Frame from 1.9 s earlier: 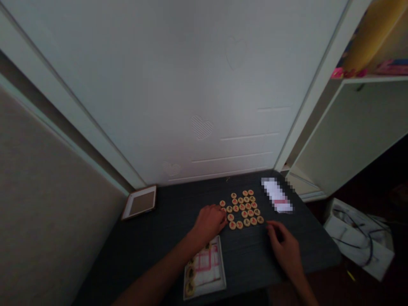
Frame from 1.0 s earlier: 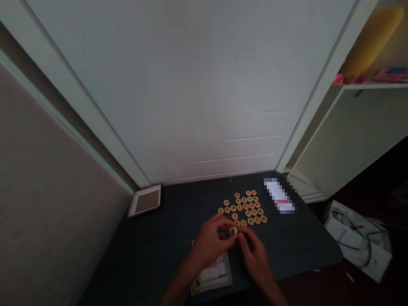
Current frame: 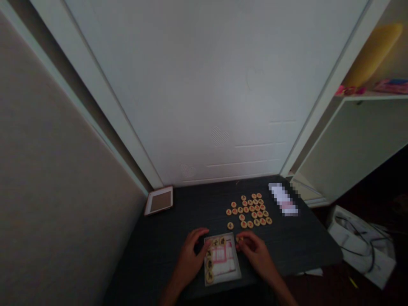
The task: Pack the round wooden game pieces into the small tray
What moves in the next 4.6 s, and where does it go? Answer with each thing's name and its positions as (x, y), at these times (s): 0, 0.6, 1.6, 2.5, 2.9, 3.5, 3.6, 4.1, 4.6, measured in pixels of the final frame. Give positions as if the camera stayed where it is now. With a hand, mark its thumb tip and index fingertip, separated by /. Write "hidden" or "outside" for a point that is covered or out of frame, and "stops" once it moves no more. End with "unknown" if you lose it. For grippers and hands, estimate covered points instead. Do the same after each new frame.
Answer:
left hand: (208, 240)/(209, 232) (211, 250)/(212, 238) (208, 258)/(211, 239) (207, 245)/(209, 235) stops

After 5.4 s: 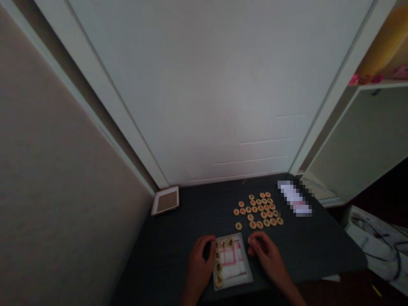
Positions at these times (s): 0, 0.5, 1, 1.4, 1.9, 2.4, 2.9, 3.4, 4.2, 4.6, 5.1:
round wooden game piece: (252, 241) (250, 243) (250, 241) (242, 236) (240, 236) (237, 241) (237, 242) (239, 244) (239, 240) stops
left hand: (214, 244)/(215, 240) (212, 243)/(211, 239) (215, 246)/(215, 242) (226, 240)/(226, 234) (240, 237)/(241, 235) (237, 245)/(238, 238) (235, 248)/(241, 239) (237, 247)/(242, 238) (233, 247)/(235, 235) (232, 247)/(233, 236) (215, 245)/(215, 235)
right hand: (252, 241)/(250, 242) (249, 244)/(249, 243) (252, 241)/(248, 241) (243, 242)/(241, 235) (242, 239)/(239, 236) (244, 240)/(239, 240) (248, 246)/(243, 242) (248, 244)/(243, 241) (245, 252)/(239, 250) (244, 253)/(237, 248) (254, 245)/(246, 243)

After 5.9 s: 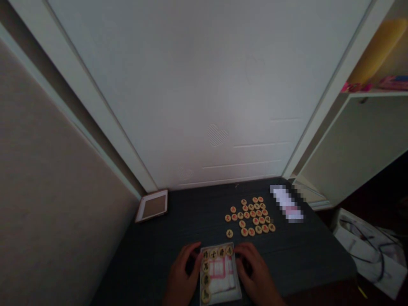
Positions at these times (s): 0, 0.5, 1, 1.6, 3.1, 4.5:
left hand: (201, 255)/(201, 244) (207, 265)/(207, 245) (206, 270)/(206, 248) (203, 258)/(206, 244) (207, 247)/(208, 236) (205, 269)/(205, 247)
right hand: (241, 262)/(233, 254) (233, 264)/(226, 260) (234, 264)/(228, 261) (243, 259)/(238, 257) (238, 260)/(234, 258) (237, 264)/(232, 263)

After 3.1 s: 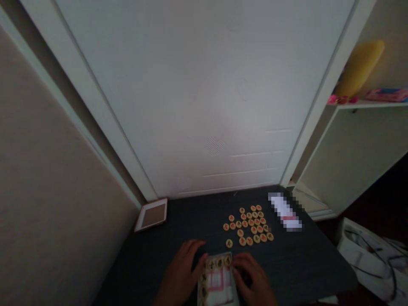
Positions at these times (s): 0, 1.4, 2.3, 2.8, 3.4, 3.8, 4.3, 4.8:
left hand: (204, 258)/(206, 247) (202, 282)/(202, 259) (200, 277)/(198, 254) (209, 245)/(211, 242) (204, 259)/(206, 254) (203, 259)/(204, 256) stops
right hand: (235, 272)/(231, 270) (234, 276)/(229, 275) (230, 281)/(223, 274) (268, 231)/(264, 226) (244, 210)/(243, 209) (238, 209)/(239, 205) (239, 205)/(240, 202) (269, 217)/(263, 216)

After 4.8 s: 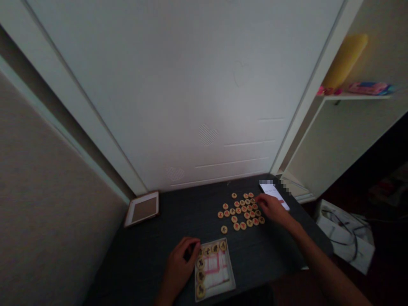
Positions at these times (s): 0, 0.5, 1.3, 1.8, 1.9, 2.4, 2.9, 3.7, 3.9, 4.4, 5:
left hand: (200, 246)/(201, 243) (200, 244)/(201, 243) (198, 243)/(200, 243) (199, 243)/(200, 242) (200, 243)/(201, 242) (198, 243)/(200, 242) (194, 241)/(197, 239) (192, 238)/(194, 236) (199, 229)/(202, 228) (222, 219)/(222, 224) (228, 224)/(227, 226)
right hand: (261, 203)/(255, 202) (272, 220)/(262, 214) (271, 225)/(262, 214) (271, 224)/(261, 214) (271, 224)/(260, 214) (270, 225)/(260, 214) (267, 211)/(256, 200) (264, 209)/(254, 200) (264, 207)/(254, 199) (256, 224)/(249, 215) (249, 242)/(244, 238)

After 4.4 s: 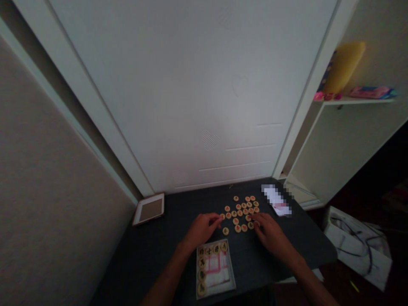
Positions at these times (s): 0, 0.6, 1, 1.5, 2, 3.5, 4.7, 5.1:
round wooden game piece: (236, 198) (236, 198) (236, 198) (236, 198) (236, 198) (236, 198) (224, 231) (222, 237)
left hand: (222, 220)/(223, 225) (228, 226)/(228, 227) (231, 205)/(232, 204) (225, 220)/(224, 214) (225, 228)/(225, 226) (235, 199)/(235, 197) (226, 233)/(225, 230) (226, 243)/(227, 235)
right hand: (256, 226)/(249, 217) (248, 243)/(244, 240) (252, 238)/(251, 246) (247, 239)/(235, 228) (248, 241)/(235, 230) (255, 236)/(246, 235) (255, 235)/(249, 232) (223, 240)/(222, 234)

